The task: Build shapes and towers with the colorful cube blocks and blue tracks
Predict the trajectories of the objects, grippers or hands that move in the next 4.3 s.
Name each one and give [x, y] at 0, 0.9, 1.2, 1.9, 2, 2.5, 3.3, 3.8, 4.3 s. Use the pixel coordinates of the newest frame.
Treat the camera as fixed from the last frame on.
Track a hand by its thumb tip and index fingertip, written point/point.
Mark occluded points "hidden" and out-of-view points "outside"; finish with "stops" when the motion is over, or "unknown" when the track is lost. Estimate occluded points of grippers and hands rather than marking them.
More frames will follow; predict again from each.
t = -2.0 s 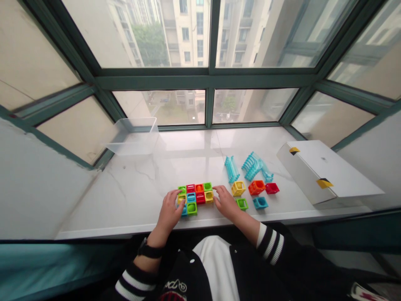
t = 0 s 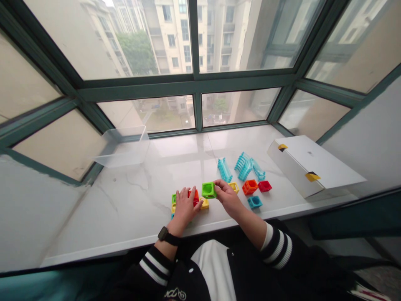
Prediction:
green cube block: [209, 191] [201, 196] [204, 198] [220, 203] [225, 205] [249, 201] [237, 203] stops
left hand: [200, 200]/[196, 187] [199, 197]/[201, 192] [202, 200]/[204, 193] [218, 204]/[220, 197] [224, 207]/[225, 199] [235, 215]/[231, 201] stops
right hand: [214, 186]/[212, 186] [207, 199]/[205, 188] [208, 197]/[207, 193] [223, 207]/[218, 194] [228, 208]/[223, 197] [249, 207]/[248, 195] [242, 209]/[238, 197] stops

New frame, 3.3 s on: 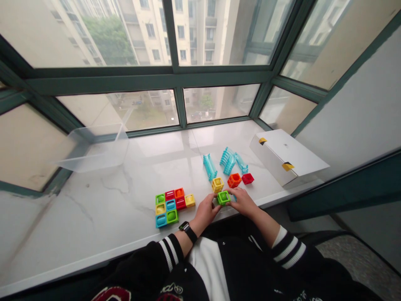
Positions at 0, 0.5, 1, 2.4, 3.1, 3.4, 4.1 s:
yellow cube block: [190, 201] [190, 201] [190, 201] [190, 201] [196, 185] [195, 185] [190, 184]
red cube block: [170, 195] [170, 195] [170, 195] [170, 195] [178, 193] stops
green cube block: [160, 199] [160, 199] [160, 199] [160, 199] [168, 201] [165, 201] [155, 217]
multicolored cube block assembly: [171, 207] [171, 207] [171, 207] [171, 207] [184, 201] stops
left hand: [221, 207]/[219, 197] [221, 207]/[219, 197] [221, 207]/[219, 197] [157, 209]/[158, 200] [175, 211]/[173, 202] [172, 212]/[173, 204] [171, 213]/[172, 207]
right hand: [228, 203]/[224, 192] [228, 203]/[223, 192] [228, 203]/[223, 192] [217, 194]/[213, 189] [187, 217]/[187, 198] [187, 217]/[187, 198] [182, 224]/[178, 203]

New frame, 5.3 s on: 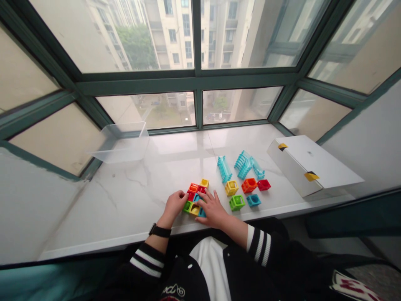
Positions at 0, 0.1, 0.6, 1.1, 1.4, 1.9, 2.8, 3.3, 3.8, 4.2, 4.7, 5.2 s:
red cube block: [190, 196] [190, 196] [181, 195] [173, 196] [191, 198] [203, 191] [260, 182] [274, 179] [267, 181] stops
left hand: [188, 194]/[186, 200] [188, 194]/[186, 200] [179, 192]/[178, 197] [166, 194]/[167, 194] [184, 197]/[185, 198] [200, 200]/[199, 200] [206, 201]/[203, 189] [205, 202]/[202, 192] unknown
right hand: [197, 220]/[195, 205] [196, 218]/[195, 206] [197, 218]/[195, 206] [199, 220]/[193, 208] [192, 213]/[193, 190] [204, 197]/[207, 184] [254, 190]/[259, 173] [270, 184]/[278, 172] [262, 186]/[268, 175] [261, 187]/[265, 178] stops

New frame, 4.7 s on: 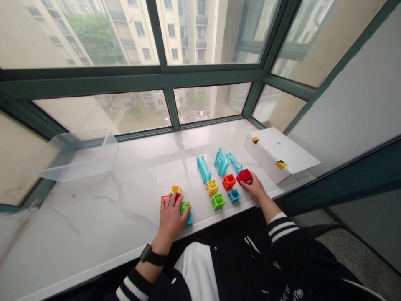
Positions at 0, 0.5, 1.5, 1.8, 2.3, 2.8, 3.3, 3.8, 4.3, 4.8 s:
green cube block: hidden hidden hidden hidden [156, 221] [166, 227] [148, 221] [164, 211] [182, 206] [196, 203]
multicolored cube block assembly: [179, 207] [179, 207] [179, 207] [179, 207] [170, 211] [176, 211] [177, 213] stops
left hand: [187, 207]/[183, 197] [188, 207]/[183, 197] [187, 207]/[182, 194] [173, 205]/[172, 192] [158, 228]/[159, 213] [168, 232]/[170, 214] [145, 225]/[143, 214] [165, 218]/[160, 204] [182, 213]/[178, 201] [196, 212]/[191, 198]
right hand: [241, 181]/[244, 173] [241, 182]/[245, 172] [252, 175]/[253, 167] [216, 191]/[209, 190] [188, 225]/[178, 218] [185, 226]/[173, 215] [188, 224]/[176, 217] [176, 222]/[171, 200] [189, 208]/[182, 196] [202, 210]/[195, 192]

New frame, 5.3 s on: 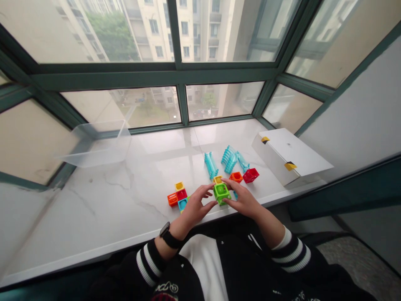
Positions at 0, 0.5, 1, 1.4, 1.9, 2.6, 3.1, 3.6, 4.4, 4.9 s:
green cube block: [221, 191] [231, 187] [227, 192] stops
left hand: [216, 202]/[215, 186] [223, 205]/[220, 189] [222, 203]/[221, 192] [222, 202]/[222, 191] [221, 205]/[222, 193] [185, 194]/[185, 186] [170, 205]/[170, 198] [175, 204]/[175, 194] [178, 188]/[177, 185] [176, 190]/[174, 186]
right hand: [224, 199]/[221, 179] [233, 194]/[230, 180] [231, 198]/[227, 185] [230, 199]/[226, 185] [229, 200]/[226, 186] [231, 199]/[228, 180] [210, 191]/[204, 185] [195, 215]/[186, 199] [191, 221]/[182, 209] [192, 221]/[181, 211]

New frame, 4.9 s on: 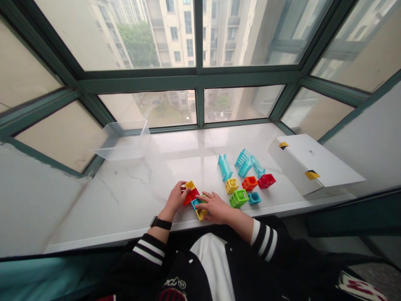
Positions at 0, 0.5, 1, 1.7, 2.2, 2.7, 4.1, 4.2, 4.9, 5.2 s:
yellow cube block: [189, 186] [182, 182] [182, 187] [199, 196] [214, 182] [239, 172] [233, 181] stops
left hand: [190, 188]/[188, 184] [181, 185]/[178, 187] [179, 185]/[182, 185] [198, 191]/[199, 187] [215, 191]/[211, 180] [229, 186]/[228, 173] [230, 188]/[230, 180] [230, 188]/[230, 180] [222, 184]/[222, 176] [189, 187]/[187, 182]
right hand: [203, 220]/[194, 209] [204, 220]/[193, 209] [198, 210]/[194, 190] [208, 196]/[203, 190] [221, 186]/[219, 174] [243, 178]/[240, 165] [238, 186]/[233, 176] stops

